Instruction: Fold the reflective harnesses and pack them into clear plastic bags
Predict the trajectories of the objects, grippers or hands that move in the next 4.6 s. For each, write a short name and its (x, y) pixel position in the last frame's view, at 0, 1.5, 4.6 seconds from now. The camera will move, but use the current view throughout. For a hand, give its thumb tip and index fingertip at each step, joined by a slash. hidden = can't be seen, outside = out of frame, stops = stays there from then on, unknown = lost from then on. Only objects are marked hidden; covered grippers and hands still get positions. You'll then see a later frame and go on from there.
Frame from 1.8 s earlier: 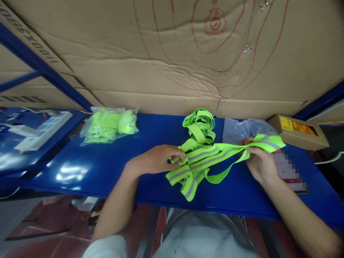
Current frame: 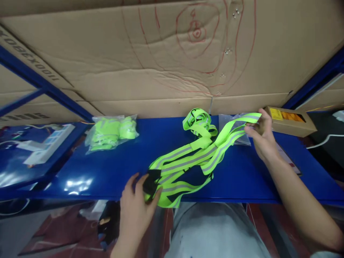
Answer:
neon green reflective harness with black buckle: (193, 161) (198, 158) (207, 151)
left hand: (158, 188)/(150, 176) (199, 155)/(198, 151) (160, 115)/(161, 120)
right hand: (246, 128)/(256, 112) (205, 149)/(212, 156) (245, 128)/(247, 119)

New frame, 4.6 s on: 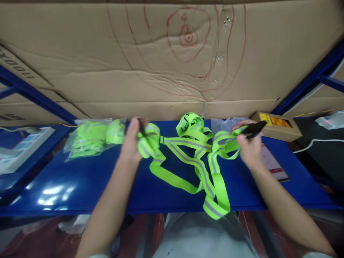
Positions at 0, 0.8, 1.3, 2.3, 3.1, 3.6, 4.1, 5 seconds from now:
neon green reflective harness with black buckle: (198, 159) (205, 183) (205, 183) (218, 189) (153, 147) (148, 166) (160, 180) (160, 185)
left hand: (148, 120)/(150, 126) (202, 176)/(211, 144) (209, 174)/(210, 154) (229, 124)/(224, 117) (61, 77)/(73, 86) (58, 161)/(63, 150) (75, 188)/(78, 181) (80, 191)/(82, 182)
right hand: (236, 135)/(238, 126) (190, 178)/(192, 153) (196, 172)/(194, 151) unknown

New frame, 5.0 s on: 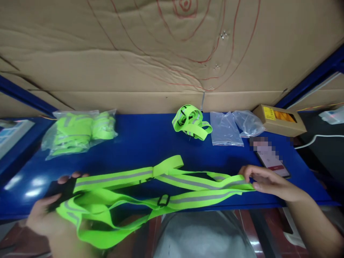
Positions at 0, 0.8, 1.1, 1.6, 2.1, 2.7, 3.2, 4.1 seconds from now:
neon green reflective harness with black buckle: (153, 188) (152, 180) (153, 182) (154, 182) (156, 182) (165, 178) (189, 161) (208, 154)
right hand: (252, 185)/(248, 184) (248, 157)/(251, 150) (232, 170)/(227, 153) (216, 172)/(219, 170) (244, 152)/(239, 143) (230, 169)/(222, 155) (246, 117)/(243, 112) (182, 169)/(181, 167)

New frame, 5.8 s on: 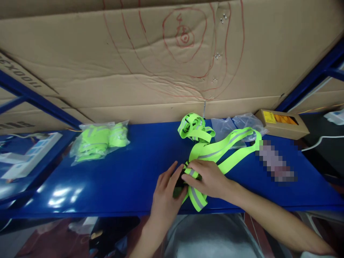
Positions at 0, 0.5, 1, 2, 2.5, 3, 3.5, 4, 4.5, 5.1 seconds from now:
neon green reflective harness with black buckle: (212, 158) (176, 190) (170, 187) (172, 173) (168, 179) (164, 179) (164, 180) (165, 186) (163, 187) (204, 171)
left hand: (182, 182)/(183, 165) (156, 196)/(139, 167) (127, 187)/(112, 158) (116, 206)/(123, 195) (111, 212)/(122, 197) unknown
right hand: (184, 175)/(187, 174) (180, 221)/(169, 168) (184, 191)/(176, 180) (221, 156)/(214, 149) (225, 168)/(223, 160) (228, 156)/(218, 152) (223, 156)/(216, 155) (221, 201)/(208, 165) (219, 163)/(216, 163) (227, 121)/(223, 123)

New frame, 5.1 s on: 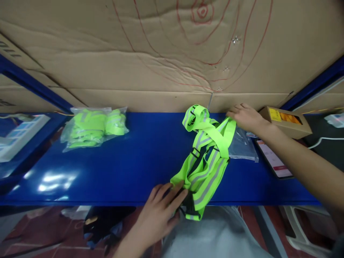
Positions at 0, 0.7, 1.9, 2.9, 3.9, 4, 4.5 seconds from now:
neon green reflective harness with black buckle: (207, 165) (221, 167) (238, 168) (232, 168) (226, 160) (225, 158) (222, 155)
left hand: (174, 207)/(186, 192) (196, 224)/(207, 215) (226, 221)/(245, 190) (247, 196)/(260, 189) (249, 181)/(241, 174) (248, 178)/(240, 171) (245, 169)/(238, 167)
right hand: (233, 116)/(228, 117) (228, 221)/(208, 204) (261, 223)/(251, 219) (243, 218)/(238, 219) (245, 210)/(238, 205) (242, 198)/(236, 192) (224, 208)/(220, 184)

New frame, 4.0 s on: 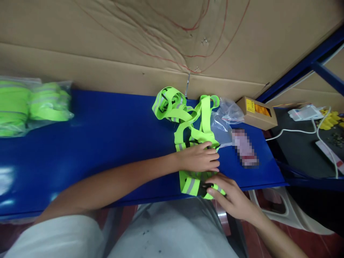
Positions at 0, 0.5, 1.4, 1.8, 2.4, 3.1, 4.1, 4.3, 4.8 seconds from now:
neon green reflective harness with black buckle: (198, 150) (196, 147) (189, 153) (189, 152) (187, 168) (182, 167) (183, 170) (182, 172) (178, 173)
left hand: (217, 170)/(212, 163) (216, 162)/(211, 158) (219, 148)/(221, 157) (215, 164)/(214, 164) (208, 164)/(204, 156) (206, 156)/(205, 154) (177, 198)/(184, 174) (166, 188)/(173, 180) (173, 197)/(182, 191)
right hand: (209, 192)/(204, 186) (192, 201)/(190, 177) (196, 180)/(190, 170) (189, 201)/(188, 183) (202, 184)/(193, 176) (183, 202)/(184, 172) (188, 172)/(185, 168) (190, 190)/(185, 168) (185, 215)/(174, 210)

